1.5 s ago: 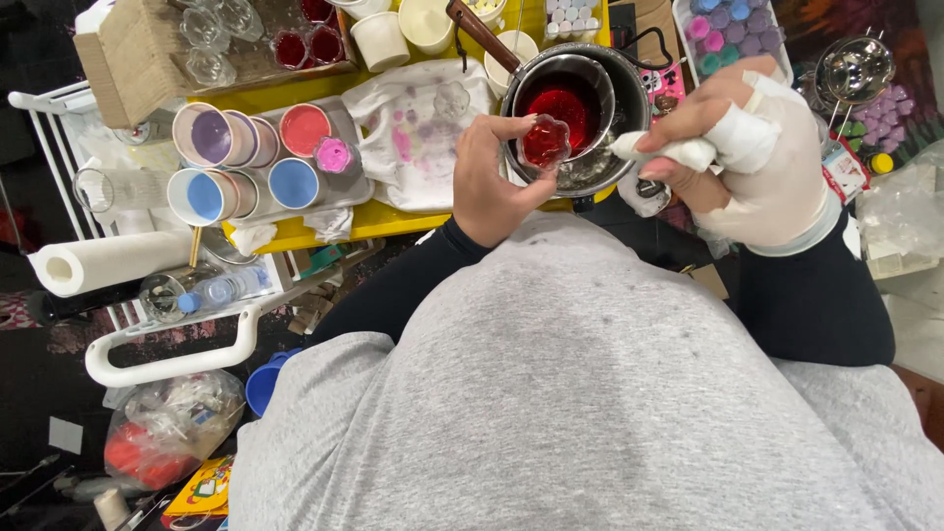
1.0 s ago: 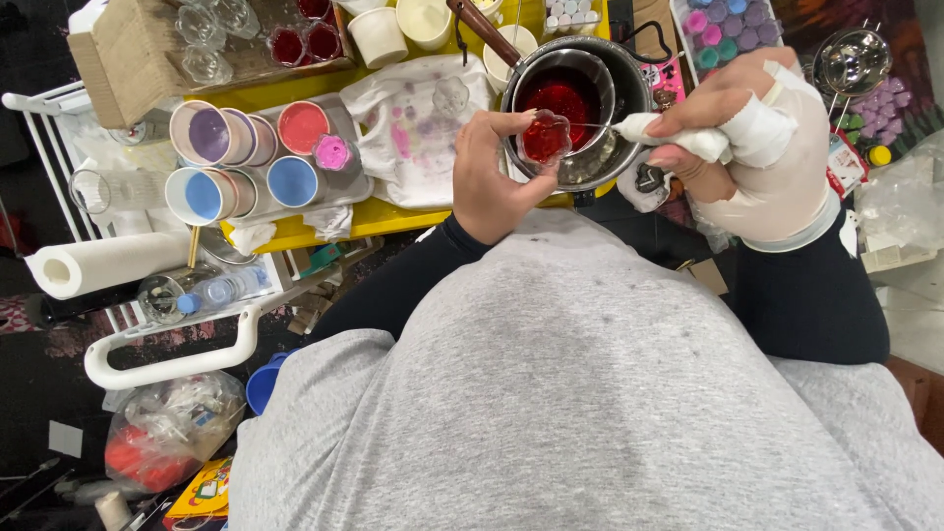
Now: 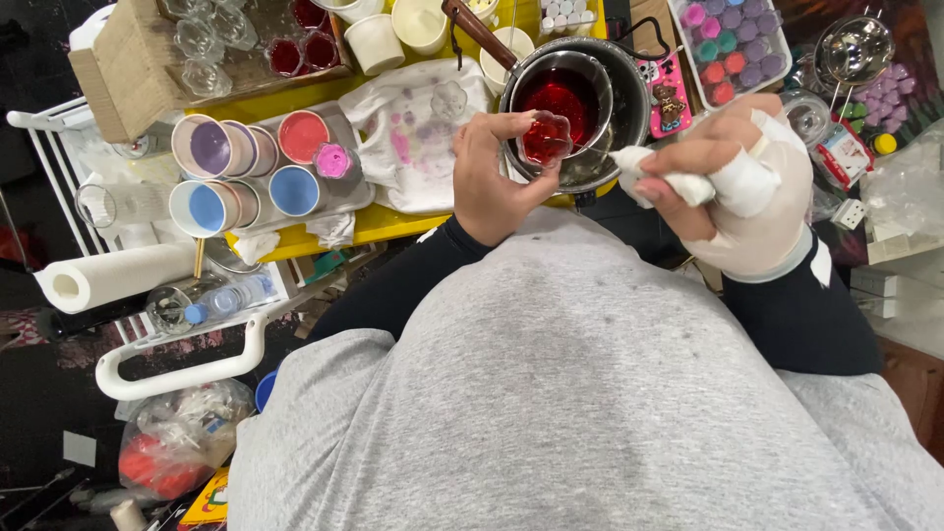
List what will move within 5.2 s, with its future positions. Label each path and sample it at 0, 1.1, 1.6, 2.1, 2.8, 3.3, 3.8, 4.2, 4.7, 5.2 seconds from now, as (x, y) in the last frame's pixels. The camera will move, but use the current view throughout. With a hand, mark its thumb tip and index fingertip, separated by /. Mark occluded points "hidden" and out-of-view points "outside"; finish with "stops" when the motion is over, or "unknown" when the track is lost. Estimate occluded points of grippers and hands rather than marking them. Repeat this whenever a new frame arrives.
small flower-shaped glass cup: (544, 139) (543, 141) (543, 145) (543, 144) (542, 143) (532, 144) (528, 144) (524, 141) stops
metal spoon with white wrapped handle: (631, 159) (636, 177) (641, 158) (627, 144) (635, 158) (614, 194) (608, 167) (604, 167) stops
left hand: (549, 161)/(524, 124) (549, 163)/(522, 125) (549, 167)/(524, 130) (548, 166)/(521, 131) (549, 167)/(519, 132) (543, 162)/(506, 142) (540, 164)/(502, 146) (537, 160)/(496, 139) stops
right hand: (632, 179)/(654, 164) (637, 210)/(663, 188) (647, 190)/(666, 167) (629, 179)/(648, 153) (633, 192)/(656, 166) (609, 226)/(633, 207) (605, 192)/(629, 175) (606, 187)/(629, 173) (611, 174)/(630, 165) (603, 189)/(629, 175)

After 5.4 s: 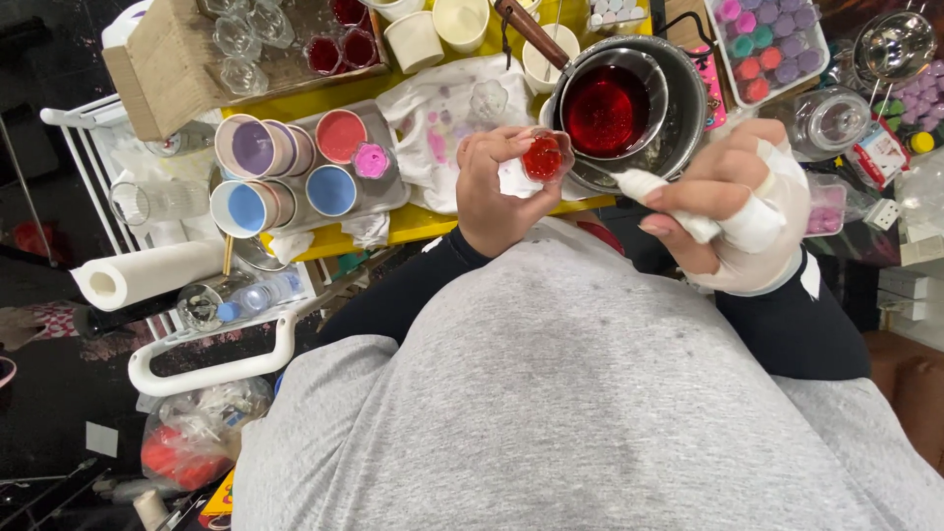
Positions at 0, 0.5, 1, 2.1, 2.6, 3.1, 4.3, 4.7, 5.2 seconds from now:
small flower-shaped glass cup: (546, 156) (540, 150) (532, 146) (501, 135) (531, 133) (538, 133) (525, 129) stops
metal spoon with white wrapped handle: (639, 184) (652, 179) (693, 139) (637, 119) (676, 112) (690, 124) (671, 108) (648, 135) (634, 118)
left hand: (557, 172)/(523, 146) (550, 171)/(517, 136) (543, 168)/(511, 131) (514, 160)/(478, 121) (538, 154)/(512, 115) (548, 153)/(524, 112) (533, 151)/(509, 111) stops
right hand: (633, 221)/(660, 200) (666, 193)/(687, 189) (748, 134)/(748, 130) (677, 87)/(676, 91) (738, 83)/(732, 97) (742, 114)/(745, 116) (735, 80)/(733, 82) (687, 138)/(695, 138) (663, 95)/(668, 98)

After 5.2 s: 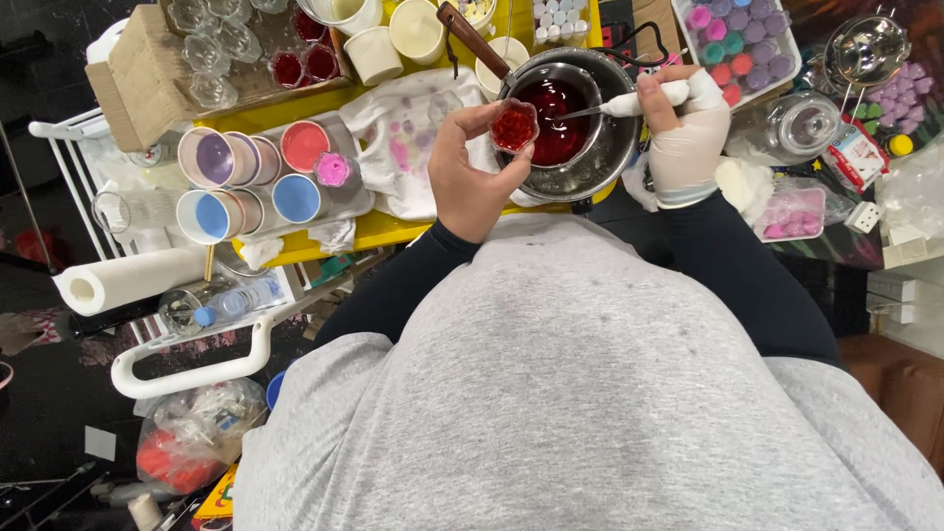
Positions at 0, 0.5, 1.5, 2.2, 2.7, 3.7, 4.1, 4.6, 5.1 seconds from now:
metal spoon with white wrapped handle: (619, 106) (651, 88) (623, 99) (652, 80) (626, 127) (634, 94) (646, 96) (660, 98) (612, 103)
left hand: (525, 147)/(495, 107) (519, 152)/(488, 116) (524, 152)/(492, 116) (525, 154)/(495, 116) (539, 152)/(509, 110) (514, 154)/(482, 116) (523, 153)/(495, 113) (523, 153)/(493, 114) (509, 150)/(477, 114)
right hand: (646, 81)/(651, 84) (699, 58)/(703, 62) (645, 78)/(651, 77) (703, 47)/(706, 52) (658, 115)/(668, 127) (673, 63)/(678, 64) (701, 62)/(707, 66) (714, 74)/(714, 82) (640, 75)/(644, 77)

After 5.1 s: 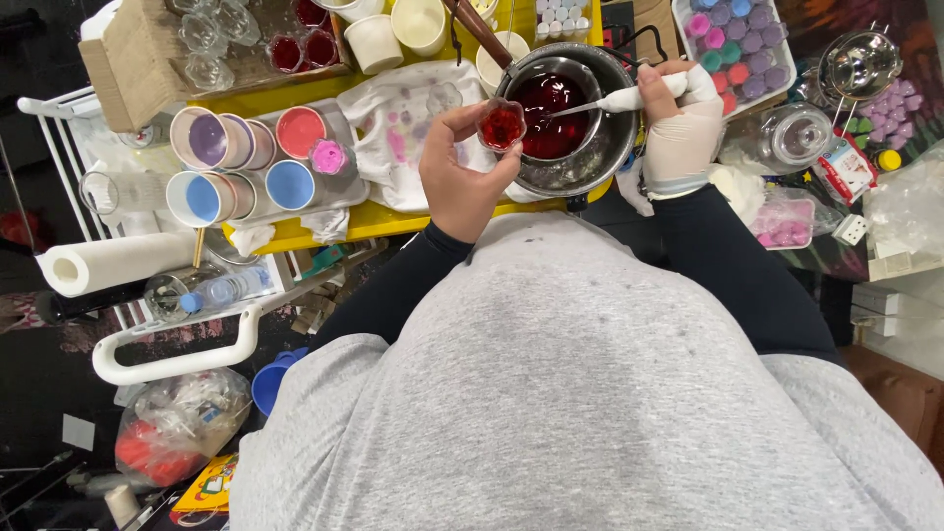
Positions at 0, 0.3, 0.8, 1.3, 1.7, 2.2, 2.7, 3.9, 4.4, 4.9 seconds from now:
small flower-shaped glass cup: (501, 125) (500, 128) (520, 130) (519, 131) (510, 136) (512, 139) (534, 130) (519, 123) (540, 121) (521, 118)
metal spoon with white wrapped handle: (618, 100) (646, 90) (627, 118) (673, 94) (622, 108) (665, 86) (637, 139) (684, 76) (643, 127) (673, 87)
left hand: (514, 146)/(483, 109) (515, 150)/(483, 111) (529, 153)/(504, 110) (529, 153)/(500, 114) (523, 156)/(492, 117) (524, 158)/(496, 120) (545, 151)/(519, 109) (531, 146)/(500, 106) (552, 142)/(525, 99) (534, 138)/(505, 101)
right hand: (648, 73)/(652, 74) (686, 58)/(690, 64) (670, 95)/(678, 94) (726, 76)/(728, 77) (648, 80)/(653, 83) (720, 56)/(724, 59) (666, 131)/(682, 140) (741, 40)/(746, 44) (667, 121)/(687, 129) (713, 66)/(717, 72)

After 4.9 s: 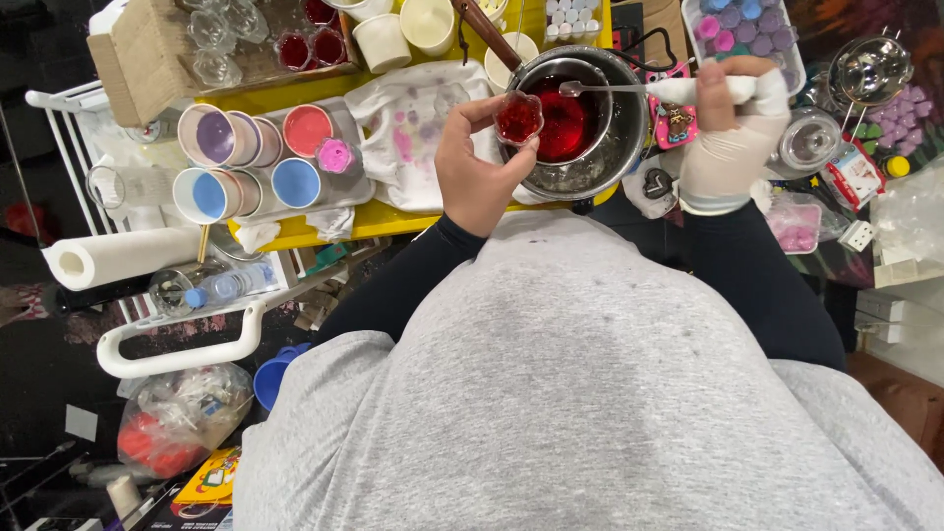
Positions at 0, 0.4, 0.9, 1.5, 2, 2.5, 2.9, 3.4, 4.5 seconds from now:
metal spoon with white wrapped handle: (670, 90) (627, 102) (675, 82) (661, 121) (623, 105) (662, 89) (639, 112) (675, 98) (653, 96)
right hand: (710, 69)/(713, 75) (656, 74)/(661, 78) (734, 52)/(739, 60) (707, 119)/(712, 121) (653, 79)/(659, 84) (715, 58)/(716, 64) (691, 91)/(690, 101) (710, 87)/(712, 92) (711, 66)/(710, 77)

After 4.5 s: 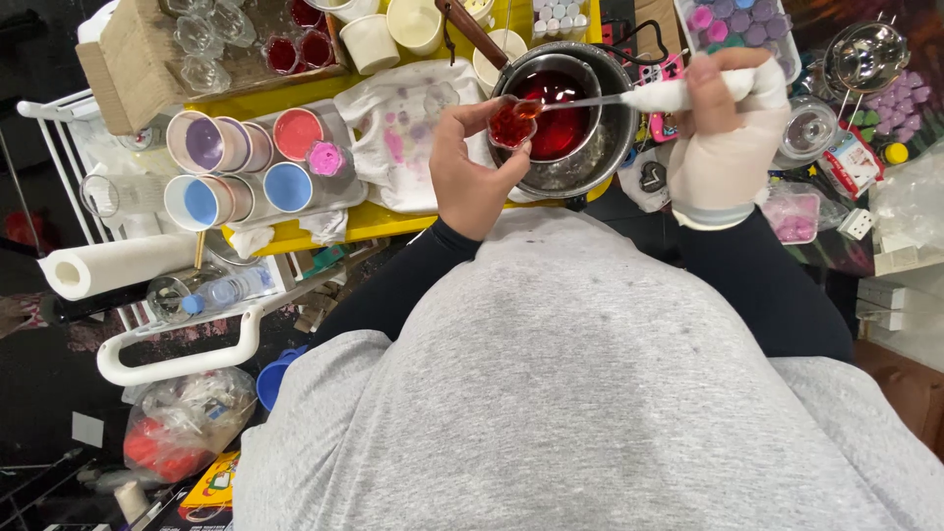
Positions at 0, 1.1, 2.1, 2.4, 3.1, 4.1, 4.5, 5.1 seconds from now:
metal spoon with white wrapped handle: (649, 97) (622, 100) (645, 124) (632, 94) (659, 92) (627, 98) (630, 100) (627, 117)
right hand: (706, 67)/(706, 78) (658, 70)/(662, 75) (682, 129)/(689, 130) (660, 77)/(667, 84) (715, 62)/(718, 65) (653, 77)/(658, 80) (670, 70)/(672, 79) (670, 106)/(676, 103)

